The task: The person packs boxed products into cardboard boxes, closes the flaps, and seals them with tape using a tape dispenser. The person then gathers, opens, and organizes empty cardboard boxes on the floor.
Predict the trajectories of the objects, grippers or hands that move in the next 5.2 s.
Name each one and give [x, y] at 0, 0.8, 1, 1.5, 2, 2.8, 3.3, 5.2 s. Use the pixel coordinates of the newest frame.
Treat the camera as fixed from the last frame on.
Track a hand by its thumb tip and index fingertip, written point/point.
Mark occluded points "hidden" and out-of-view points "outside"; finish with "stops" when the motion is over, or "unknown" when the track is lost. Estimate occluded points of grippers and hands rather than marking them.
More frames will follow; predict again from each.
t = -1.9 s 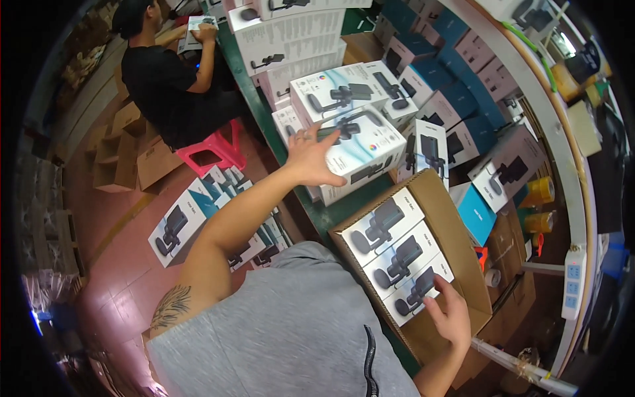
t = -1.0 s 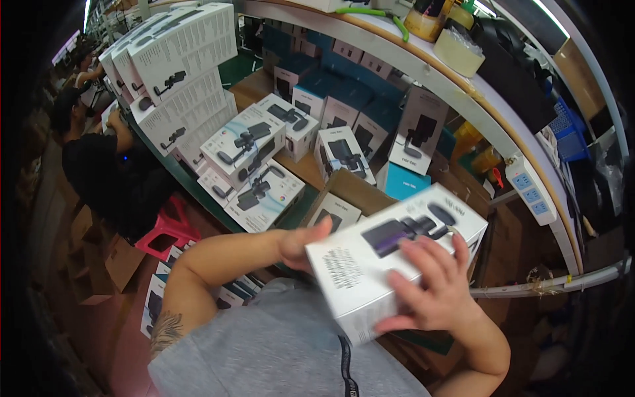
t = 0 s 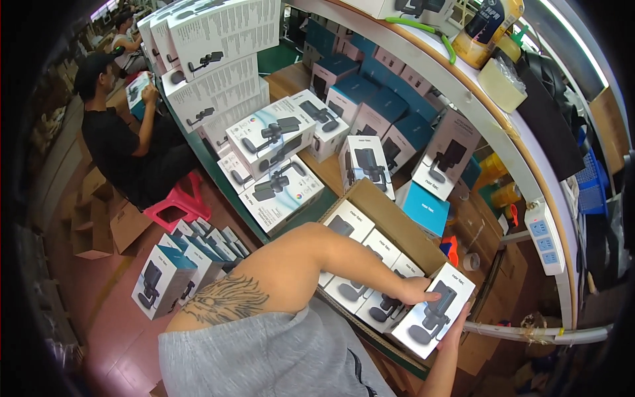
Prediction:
white microphone box: [435, 311] [420, 304] [425, 302] [416, 315] [415, 316] [415, 316] [415, 316] hidden
brown cardboard carton: [382, 268] [382, 268] [382, 268] [382, 268] [382, 268] [382, 288] [383, 284] [366, 274]
left hand: [437, 300]/[433, 291] [415, 362]/[419, 356] [391, 346]/[398, 342] [296, 149]/[272, 113] [288, 158]/[265, 125] [255, 152]/[239, 126] [308, 212]/[308, 191] [359, 264]/[348, 231]
right hand: [470, 302]/[449, 293] [427, 304]/[441, 295] [407, 313]/[435, 303] [394, 323]/[433, 300] [399, 316]/[424, 300] [446, 320]/[464, 306] [457, 318]/[458, 301] [426, 290]/[450, 267]

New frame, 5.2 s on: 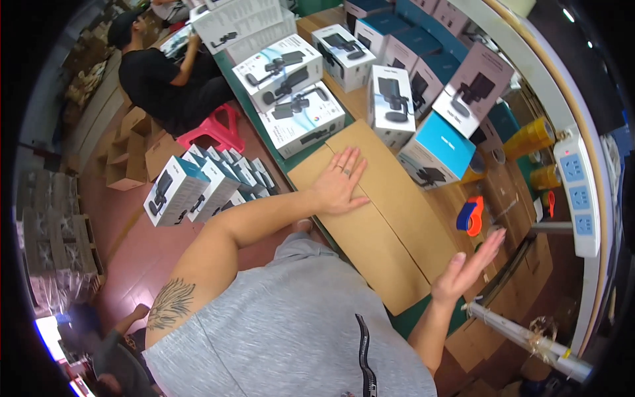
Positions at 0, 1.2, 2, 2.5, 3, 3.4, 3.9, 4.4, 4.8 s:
brown cardboard carton: [375, 213] [371, 220] [378, 219] [394, 249] [390, 247] [390, 247] [390, 247] [386, 244] [393, 246]
orange and blue tape dispenser: [470, 216] [470, 216] [484, 220] [408, 250] [401, 251] [398, 246] stops
left hand: [367, 198]/[362, 161] [360, 149]/[329, 137] [364, 144]/[343, 143] [384, 183]/[364, 177] [383, 199]/[375, 219] [391, 221]/[390, 230] [356, 165]/[351, 174] [357, 182]/[345, 172] [383, 191]/[371, 160]
right hand: [432, 242]/[464, 223] [437, 269]/[434, 266] [478, 227]/[481, 229] [431, 247]/[424, 257] [417, 246]/[415, 260] [415, 241]/[412, 256] [415, 242]/[417, 263] [412, 239]/[414, 261] [401, 254]/[410, 260]

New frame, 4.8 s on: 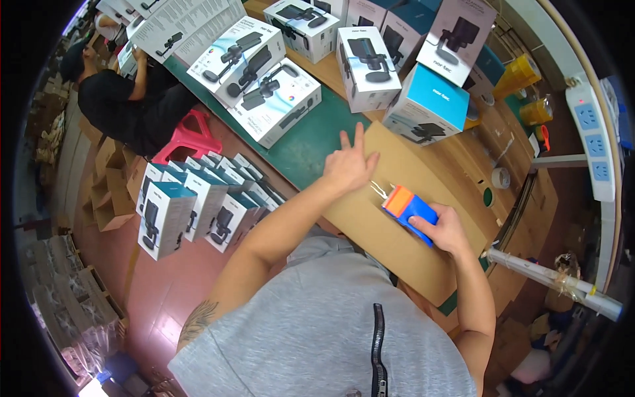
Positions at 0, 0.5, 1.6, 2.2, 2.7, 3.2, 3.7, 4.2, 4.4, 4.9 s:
brown cardboard carton: [402, 210] [411, 217] [434, 238] stops
orange and blue tape dispenser: [410, 211] [392, 220] [483, 291] [472, 274] [482, 333] [457, 316] [444, 307] [430, 328] [421, 321] [415, 331]
left hand: [376, 155]/[355, 125] [361, 144]/[329, 128] [412, 210]/[422, 197] [448, 295]/[448, 268] [492, 286]/[470, 302] [465, 289]/[460, 287] [486, 230]/[484, 221] [471, 215]/[474, 202] [481, 219]/[484, 206] [463, 270]/[465, 242]
right hand: [413, 218]/[424, 221] [397, 230]/[396, 226] [475, 296]/[481, 292] [464, 275]/[472, 273] [474, 350]/[475, 320] [447, 319]/[444, 313] [438, 304]/[429, 304] [422, 326]/[416, 329] [414, 322]/[406, 326] [403, 330]/[414, 330]

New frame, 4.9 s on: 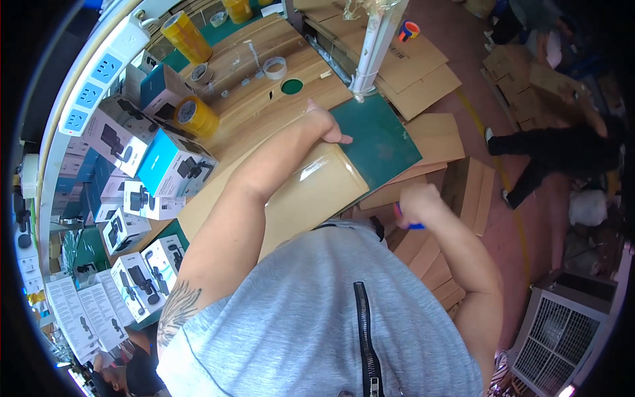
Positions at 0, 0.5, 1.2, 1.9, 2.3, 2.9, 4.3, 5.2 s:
brown cardboard carton: [278, 194] [278, 194] [280, 190] [328, 154] [335, 154] stops
orange and blue tape dispenser: [405, 216] [410, 228] [404, 204] [434, 150] [381, 174] [294, 232] [316, 263] [364, 283]
left hand: [355, 137]/[329, 125] [398, 217]/[377, 206] [238, 160]/[225, 152] [252, 167]/[236, 167] [334, 138]/[354, 145] [260, 169]/[265, 176] [306, 179]/[296, 147] [296, 207]/[295, 186]
right hand: [402, 227]/[414, 211] [403, 224]/[415, 230] [401, 198]/[405, 208] [453, 154]/[436, 150] [388, 193]/[383, 176] [291, 248]/[302, 237] [310, 271]/[327, 275] [356, 275]/[372, 283]

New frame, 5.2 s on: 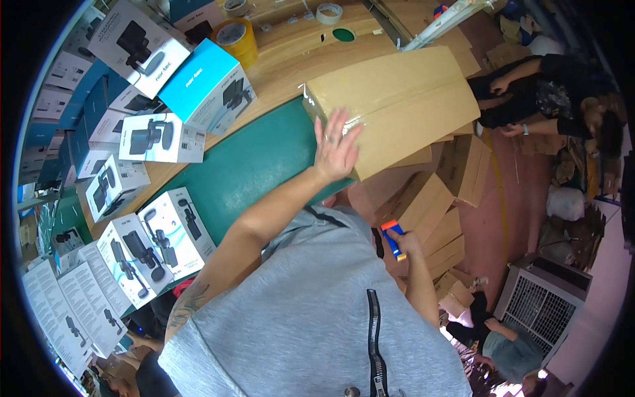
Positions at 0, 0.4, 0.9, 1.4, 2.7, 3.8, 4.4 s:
brown cardboard carton: [392, 109] [392, 109] [394, 110] [396, 105] [383, 106] [474, 126] [481, 117]
orange and blue tape dispenser: [394, 239] [390, 261] [401, 238] [327, 198] [303, 160] stops
left hand: [357, 151]/[362, 129] [377, 176]/[380, 152] [325, 62]/[323, 79] [336, 66]/[319, 78] [308, 99]/[316, 103] [461, 155]/[458, 142] [414, 168]/[405, 164]
right hand: [388, 231]/[399, 240] [387, 248]/[388, 259] [399, 230]/[401, 240] [334, 211]/[346, 200] [457, 110]/[460, 119] [471, 159]/[482, 159] [418, 172]/[416, 174]

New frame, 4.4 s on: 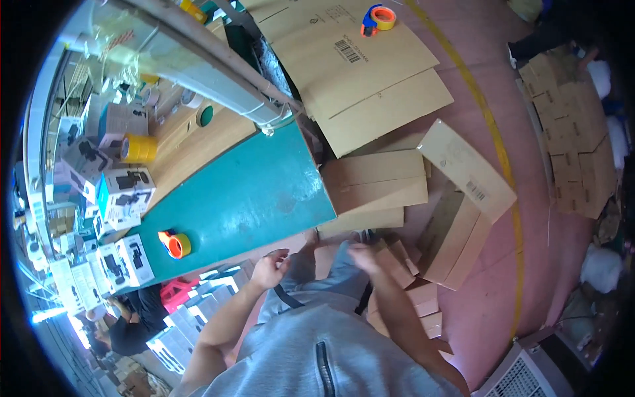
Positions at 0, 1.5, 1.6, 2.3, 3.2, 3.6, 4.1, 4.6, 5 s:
left hand: [287, 262]/[286, 253] [250, 348]/[255, 343] [230, 350]/[233, 343] [289, 390]/[291, 387] outside outside outside outside outside
right hand: [345, 249]/[348, 249] [266, 266]/[269, 264] [276, 274]/[279, 270] [210, 336]/[214, 333] [210, 376]/[211, 376] [218, 392]/[220, 391] outside outside outside

